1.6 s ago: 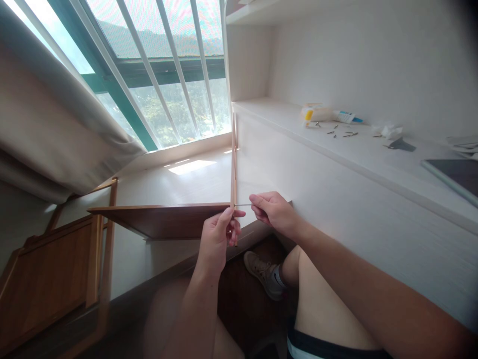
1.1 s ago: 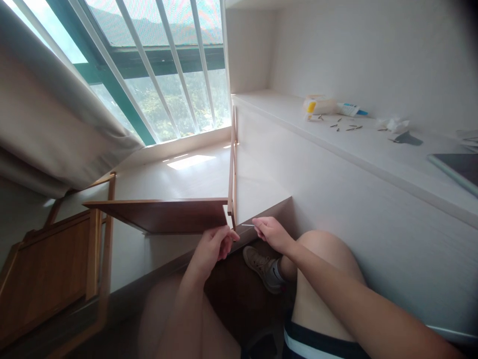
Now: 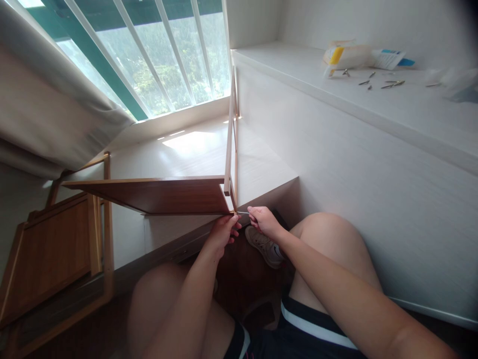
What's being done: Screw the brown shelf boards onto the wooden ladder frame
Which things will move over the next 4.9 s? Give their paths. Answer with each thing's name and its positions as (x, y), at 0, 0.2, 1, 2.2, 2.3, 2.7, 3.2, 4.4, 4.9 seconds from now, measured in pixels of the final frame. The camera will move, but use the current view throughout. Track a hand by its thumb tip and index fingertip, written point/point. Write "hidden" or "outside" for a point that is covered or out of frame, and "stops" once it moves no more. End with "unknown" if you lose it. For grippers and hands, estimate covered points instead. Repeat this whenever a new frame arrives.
small metal hex key: (243, 212) (244, 213) (242, 212) (243, 213) (244, 209) (240, 212) (240, 212) (250, 192) (238, 180)
left hand: (239, 216)/(242, 219) (239, 216)/(241, 219) (238, 216)/(241, 219) (237, 217)/(240, 219) (237, 216)/(239, 219) (236, 217)/(240, 218) (236, 216)/(239, 218) (235, 216)/(234, 229) (233, 218)/(233, 233)
right hand: (247, 207)/(255, 220) (247, 207)/(255, 220) (246, 207)/(254, 219) (248, 210)/(255, 221) (250, 209)/(256, 219) (246, 211)/(253, 221) (246, 212)/(253, 222) (261, 192)/(265, 212) (247, 175)/(258, 195)

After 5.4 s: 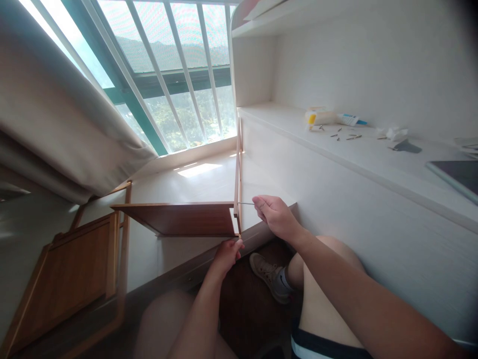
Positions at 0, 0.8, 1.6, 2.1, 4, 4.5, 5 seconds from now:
small metal hex key: (247, 203) (246, 203) (257, 207) (264, 245) hidden hidden hidden
right hand: (255, 197)/(264, 216) (253, 201)/(261, 213) (263, 202)/(272, 220) (268, 243)/(277, 255) (277, 302)/(287, 301) unknown

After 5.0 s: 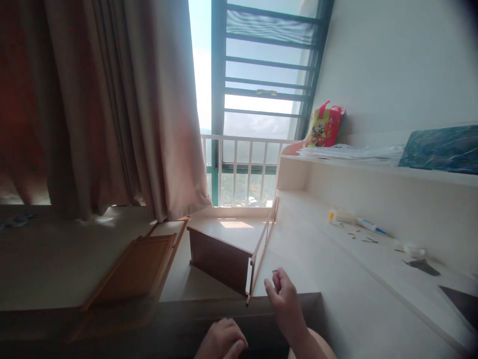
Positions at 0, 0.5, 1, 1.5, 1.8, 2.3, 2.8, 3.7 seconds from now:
wooden ladder frame: (264, 244) (266, 237) (264, 236) (269, 239) (271, 241) (272, 234) (284, 240) (281, 230)
brown shelf board: (220, 259) (216, 259) (219, 269) (230, 279) (241, 300) (245, 298) (246, 291) (245, 266)
left hand: (244, 346)/(248, 351) (218, 251)/(223, 241) (226, 252)/(228, 252) (242, 260)/(244, 260) (249, 276)/(252, 279) (259, 273)/(262, 276) (256, 271)/(256, 275) (254, 250)/(254, 250)
right hand: (266, 278)/(272, 287) (234, 256)/(230, 258) (243, 263)/(241, 265) (254, 247)/(249, 245) (258, 259)/(253, 259) (267, 253)/(263, 254) (264, 259)/(260, 258) (259, 241)/(257, 241)

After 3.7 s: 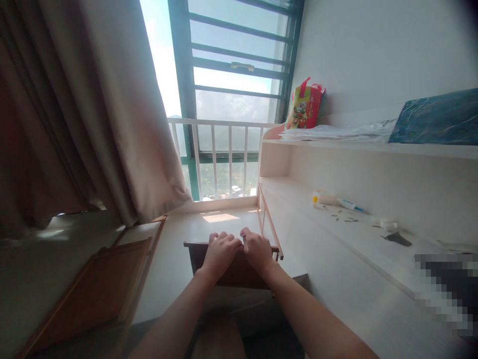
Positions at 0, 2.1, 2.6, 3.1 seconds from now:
wooden ladder frame: (267, 219) (270, 231) stops
left hand: (241, 247)/(241, 248) outside outside (164, 357)/outside

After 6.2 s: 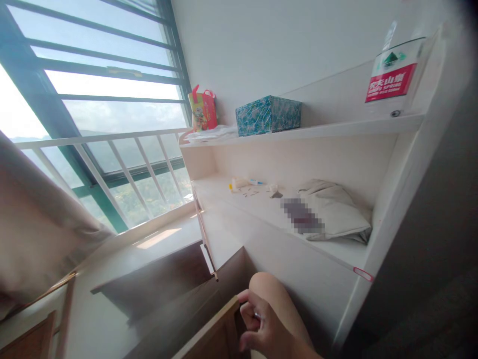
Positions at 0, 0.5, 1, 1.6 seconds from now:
wooden ladder frame: (205, 234) (205, 234) (205, 234) (202, 252)
brown shelf board: (213, 336) (220, 301) (192, 198) (213, 187)
right hand: (237, 355)/(237, 316) (240, 319)/(239, 303) (225, 208)/(227, 209) (227, 200)/(231, 201)

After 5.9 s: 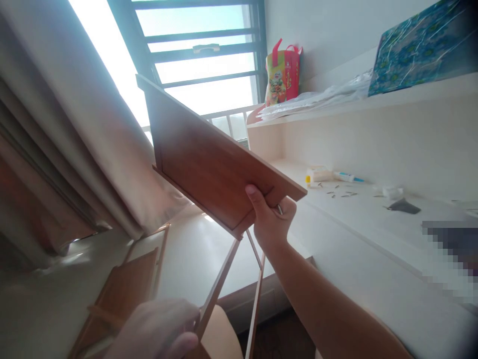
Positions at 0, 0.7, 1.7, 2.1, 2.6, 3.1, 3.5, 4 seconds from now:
small metal hex key: (280, 209) (225, 223) (247, 235) hidden hidden hidden hidden hidden
wooden ladder frame: hidden (238, 284) (253, 279) (257, 255) (264, 253) (257, 251) stops
brown shelf board: (209, 165) (172, 223) (202, 235) (211, 245) (225, 247) (232, 252) stops
right hand: (250, 188)/(252, 201) (198, 218)/(224, 229) (231, 227)/(227, 234) (248, 240)/(241, 247) (254, 244)/(245, 247) (279, 248)/(271, 250) (268, 264)/(265, 254) (265, 275)/(262, 261)

